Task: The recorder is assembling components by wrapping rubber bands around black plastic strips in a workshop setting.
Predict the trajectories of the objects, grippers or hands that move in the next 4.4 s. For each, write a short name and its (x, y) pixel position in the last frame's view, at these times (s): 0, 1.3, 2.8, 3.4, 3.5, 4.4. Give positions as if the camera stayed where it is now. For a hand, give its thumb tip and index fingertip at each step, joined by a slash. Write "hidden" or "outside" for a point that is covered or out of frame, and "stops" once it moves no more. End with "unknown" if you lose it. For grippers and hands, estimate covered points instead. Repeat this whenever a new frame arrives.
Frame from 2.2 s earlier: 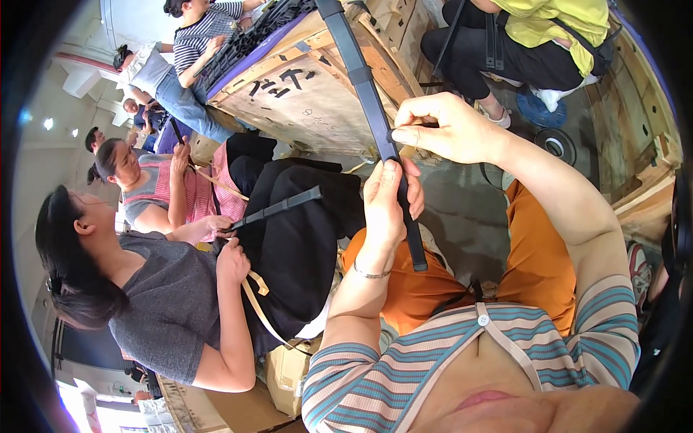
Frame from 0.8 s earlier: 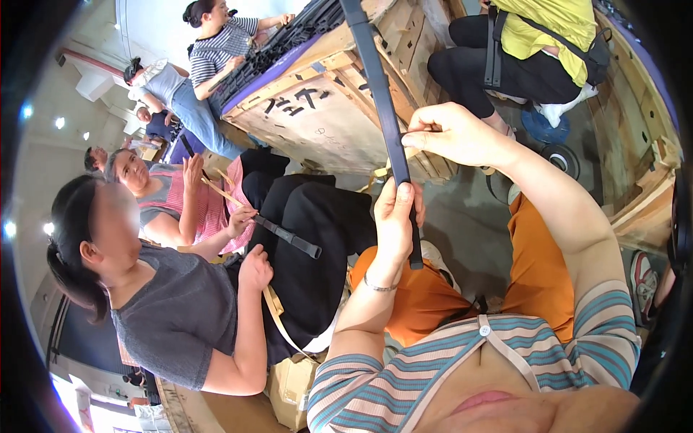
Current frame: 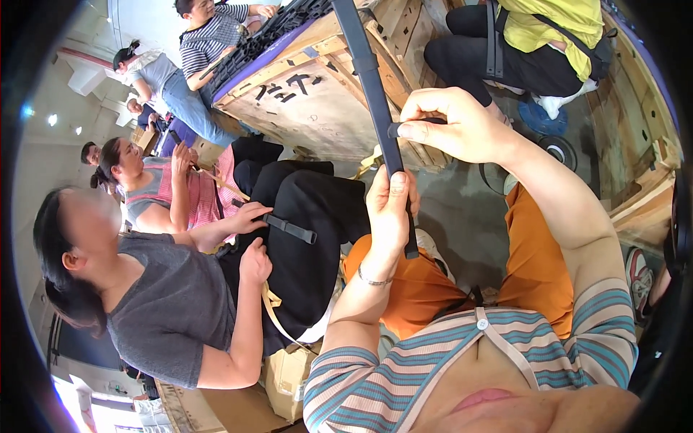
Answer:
bundle of long black plastic strips: (377, 101) (377, 123) (363, 127) (341, 144) (339, 146) (367, 123)
black rubber tape with yellow backing: (414, 124) (409, 118) (418, 125) (422, 126) (421, 126) (408, 143)
left hand: (400, 172)/(410, 177) (402, 166)/(402, 172) (373, 174)/(394, 168) (345, 183)/(378, 177) (343, 185)/(377, 179) (383, 192)/(411, 182)
right hand: (404, 134)/(408, 132) (406, 121)/(416, 123) (418, 125)/(439, 125) (421, 128)/(449, 128) (420, 127)/(447, 128) (403, 156)/(403, 152)

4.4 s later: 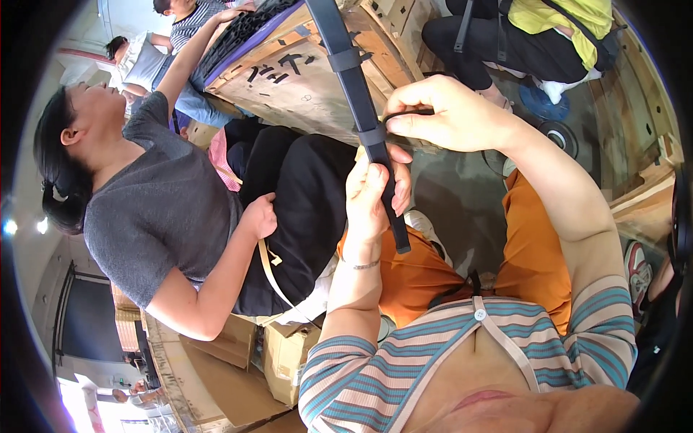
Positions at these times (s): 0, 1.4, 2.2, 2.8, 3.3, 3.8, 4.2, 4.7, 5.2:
bundle of long black plastic strips: (355, 92) (445, 92) (375, 99) (406, 69) (354, 69) (344, 78) (346, 72) stops
black rubber tape with yellow backing: (401, 114) (394, 159) (394, 106) (410, 63) (395, 80) (391, 93) (392, 92) (379, 98) (385, 100)
left hand: (372, 164)/(403, 156) (403, 173)/(433, 217) (367, 142)/(375, 187) (406, 167)/(444, 187) (367, 123)/(391, 132) (359, 120)/(379, 128) (356, 118)/(380, 126) (348, 113)/(380, 122) (345, 113)/(379, 116)
right hand: (394, 127)/(395, 123) (378, 149)/(380, 155) (391, 127)/(352, 104) (420, 97)/(380, 71) (403, 77)/(406, 95) (395, 87)/(390, 103) (390, 81)/(383, 100) (381, 96)/(390, 107) (373, 102)/(387, 107)

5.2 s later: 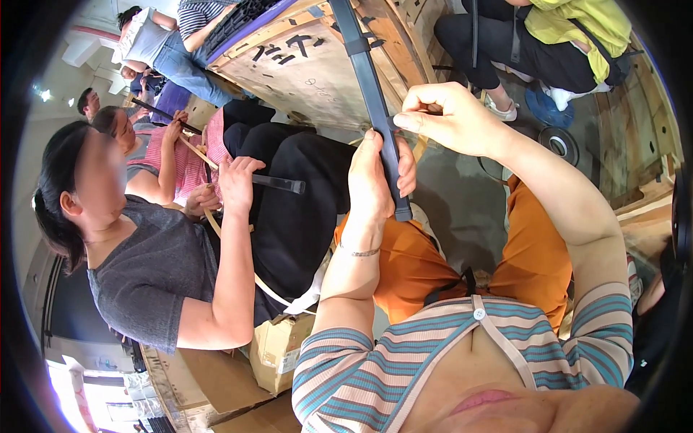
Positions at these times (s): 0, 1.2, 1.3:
bundle of long black plastic strips: (367, 77) (374, 60) (375, 57)
black rubber tape with yellow backing: (412, 119) (413, 100) (414, 95)
left hand: (366, 128)/(402, 135) (381, 115)/(411, 142) (384, 112)/(413, 136)
right hand: (398, 121)/(412, 127) (398, 106)/(403, 106) (400, 102)/(405, 101)

